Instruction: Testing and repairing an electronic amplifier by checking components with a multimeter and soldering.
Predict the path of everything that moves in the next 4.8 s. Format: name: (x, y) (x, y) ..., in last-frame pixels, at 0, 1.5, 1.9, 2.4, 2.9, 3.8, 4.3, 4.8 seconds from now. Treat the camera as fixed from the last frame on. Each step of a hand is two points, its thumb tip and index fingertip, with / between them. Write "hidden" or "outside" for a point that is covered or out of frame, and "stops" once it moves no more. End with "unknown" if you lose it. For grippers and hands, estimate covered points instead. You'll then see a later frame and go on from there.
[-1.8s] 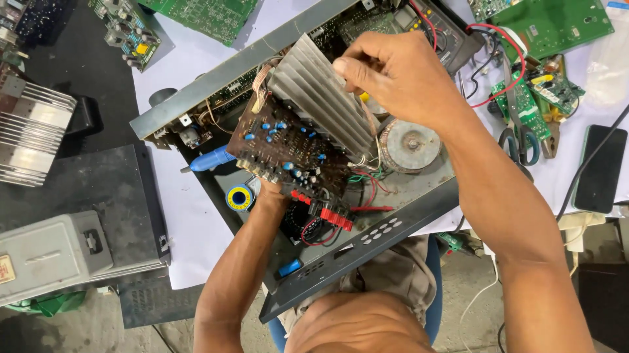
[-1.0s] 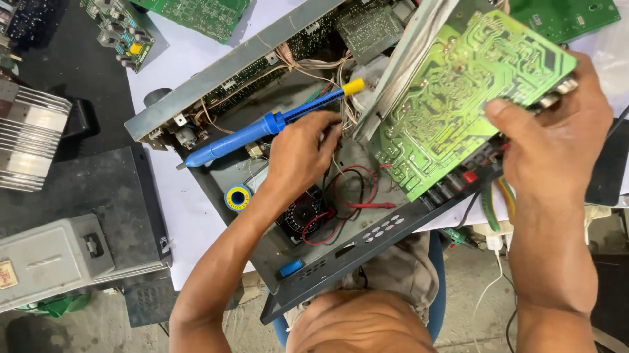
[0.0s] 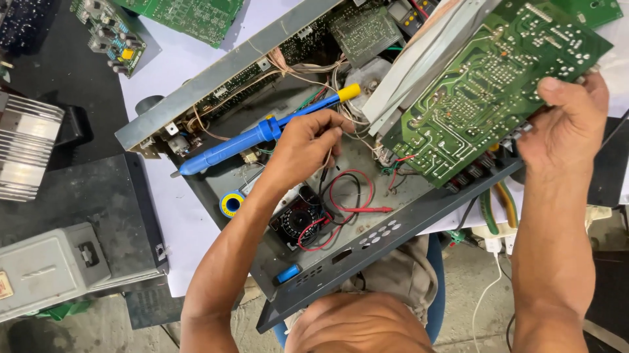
amplifier circuit board with heat sink: (477, 88) (443, 91) stops
orange soldering iron: hidden hidden hidden hidden hidden (517, 170) (423, 145) (415, 141)
pair of thin white wires: (329, 152) (377, 158) (384, 156) (377, 162) (368, 162) (376, 160) (384, 161) (381, 161)
left hand: (336, 132)/(352, 131) (392, 156)/(395, 147) (388, 157)/(395, 149) (390, 160)/(392, 151) (390, 156)/(390, 146) (394, 157)/(394, 146) (396, 159)/(396, 150) (378, 163)/(387, 139)
right hand: (540, 85)/(556, 62) (518, 89)/(577, 53) (401, 162)/(412, 154) (566, 21)/(555, 35) unknown

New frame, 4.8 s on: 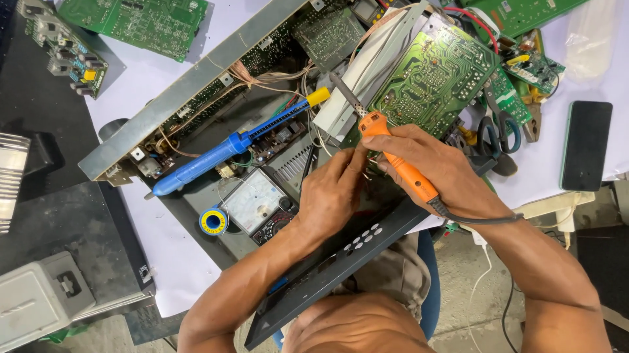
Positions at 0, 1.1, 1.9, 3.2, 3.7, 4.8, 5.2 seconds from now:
orange soldering iron: (386, 147) (380, 153) (389, 143) (386, 153) (379, 162) (480, 163) (488, 176)
pair of thin white wires: (356, 169) (346, 164) (354, 163) (350, 163) (339, 157) (328, 149) (325, 149)
left hand: (357, 168)/(362, 144) (355, 173)/(358, 151) (369, 172)/(373, 164) (367, 172)/(370, 173) (364, 171)/(354, 186) (375, 159)/(372, 151) (376, 158)/(371, 151)
right hand: (386, 175)/(365, 141) (386, 189)/(360, 153) (386, 172)/(372, 140) (395, 186)/(370, 154) (391, 184)/(368, 164) (471, 184)/(472, 157) (477, 181)/(475, 168)

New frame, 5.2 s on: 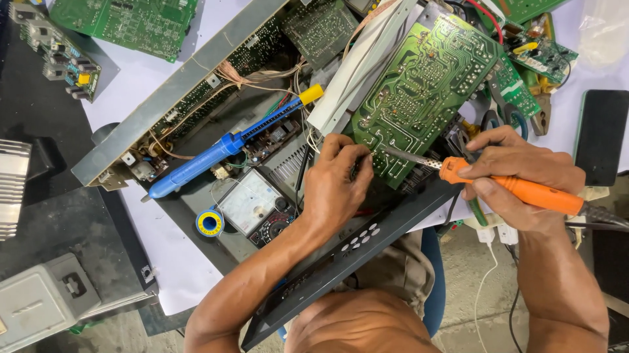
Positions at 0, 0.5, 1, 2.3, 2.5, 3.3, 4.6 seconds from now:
orange soldering iron: (486, 177) (476, 177) (476, 176) (475, 167) (481, 168) (480, 168) (474, 184)
right hand: (475, 183)/(472, 169) (464, 180)/(459, 169) (461, 182)/(459, 170) (464, 174)/(448, 156) (466, 173)/(457, 157) (465, 170)/(457, 160) (458, 191)/(453, 177)

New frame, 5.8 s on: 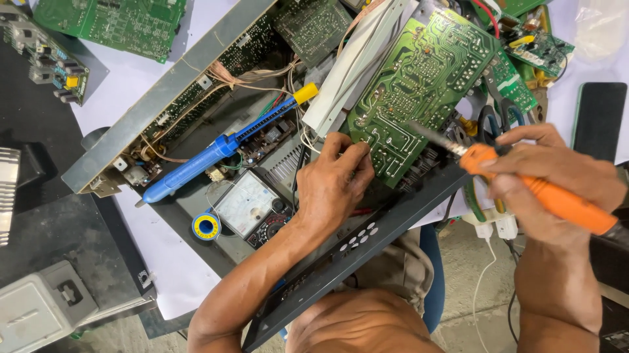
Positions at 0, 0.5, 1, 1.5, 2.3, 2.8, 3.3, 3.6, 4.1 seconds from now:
amplifier circuit board with heat sink: (405, 86) (405, 86) (405, 86) (405, 86) (412, 85) (393, 117) (423, 90) (413, 85) (409, 83)
orange soldering iron: (511, 177) hidden hidden hidden hidden outside stops
blue desoldering pump with yellow cap: (223, 147) (223, 147) (223, 147) (223, 147) (223, 147) (227, 146) outside (107, 198) (105, 176)
pair of thin white wires: (316, 150) (314, 148) (315, 149) (316, 152) (338, 171) stops
left hand: (360, 159)/(364, 157) (362, 157)/(366, 151) (363, 156)/(364, 151) (365, 157)/(363, 151) (320, 149)/(317, 127) (255, 153)/(234, 130) (3, 242)/outside (121, 204)/(71, 192) (207, 201)/(202, 184)

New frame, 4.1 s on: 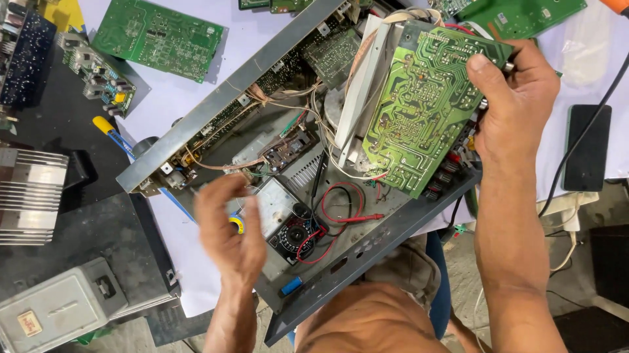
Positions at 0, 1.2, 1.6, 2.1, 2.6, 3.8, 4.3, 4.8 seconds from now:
amplifier circuit board with heat sink: (418, 103) (282, 159) (280, 159) (282, 161) (285, 161) (289, 155) stops
left hand: (249, 199)/(245, 185) (284, 208)/(270, 200) (282, 211)/(252, 220) (277, 213)/(255, 226) (278, 212)/(251, 221) (287, 206)/(270, 217) (283, 204)/(271, 220) (289, 197)/(263, 219)
right hand: (472, 60)/(484, 53) (600, 135)/(560, 107) (591, 135)/(543, 164) (589, 147)/(533, 118) (560, 148)/(514, 141) (524, 155)/(494, 156) (518, 154)/(490, 158) (522, 157)/(495, 159)

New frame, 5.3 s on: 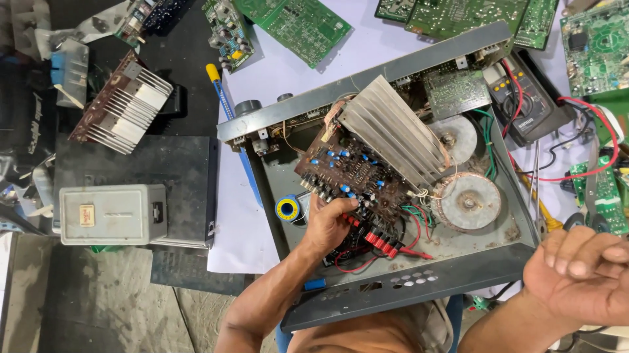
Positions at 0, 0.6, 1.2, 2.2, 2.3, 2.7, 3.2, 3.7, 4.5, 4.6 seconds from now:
purple capacitor: hidden hidden hidden (503, 174) (504, 172) (469, 184) (415, 203) (412, 200) (403, 205) (403, 205)
left hand: (358, 202)/(332, 213) (357, 201)/(342, 200) (357, 200)/(346, 192) (347, 205)/(342, 217) (348, 204)/(329, 216) (351, 205)/(330, 222) (353, 205)/(333, 223) (356, 205)/(333, 221) (355, 207)/(332, 221) (355, 207)/(328, 222)
right hand: (628, 260)/(606, 255) (628, 279)/(628, 274) outside/(622, 304) (537, 161)/(488, 143) (535, 161)/(489, 142) (487, 173)/(467, 161) (420, 208)/(415, 181) (423, 209)/(414, 181) (410, 222)/(406, 194) (411, 221)/(406, 192)

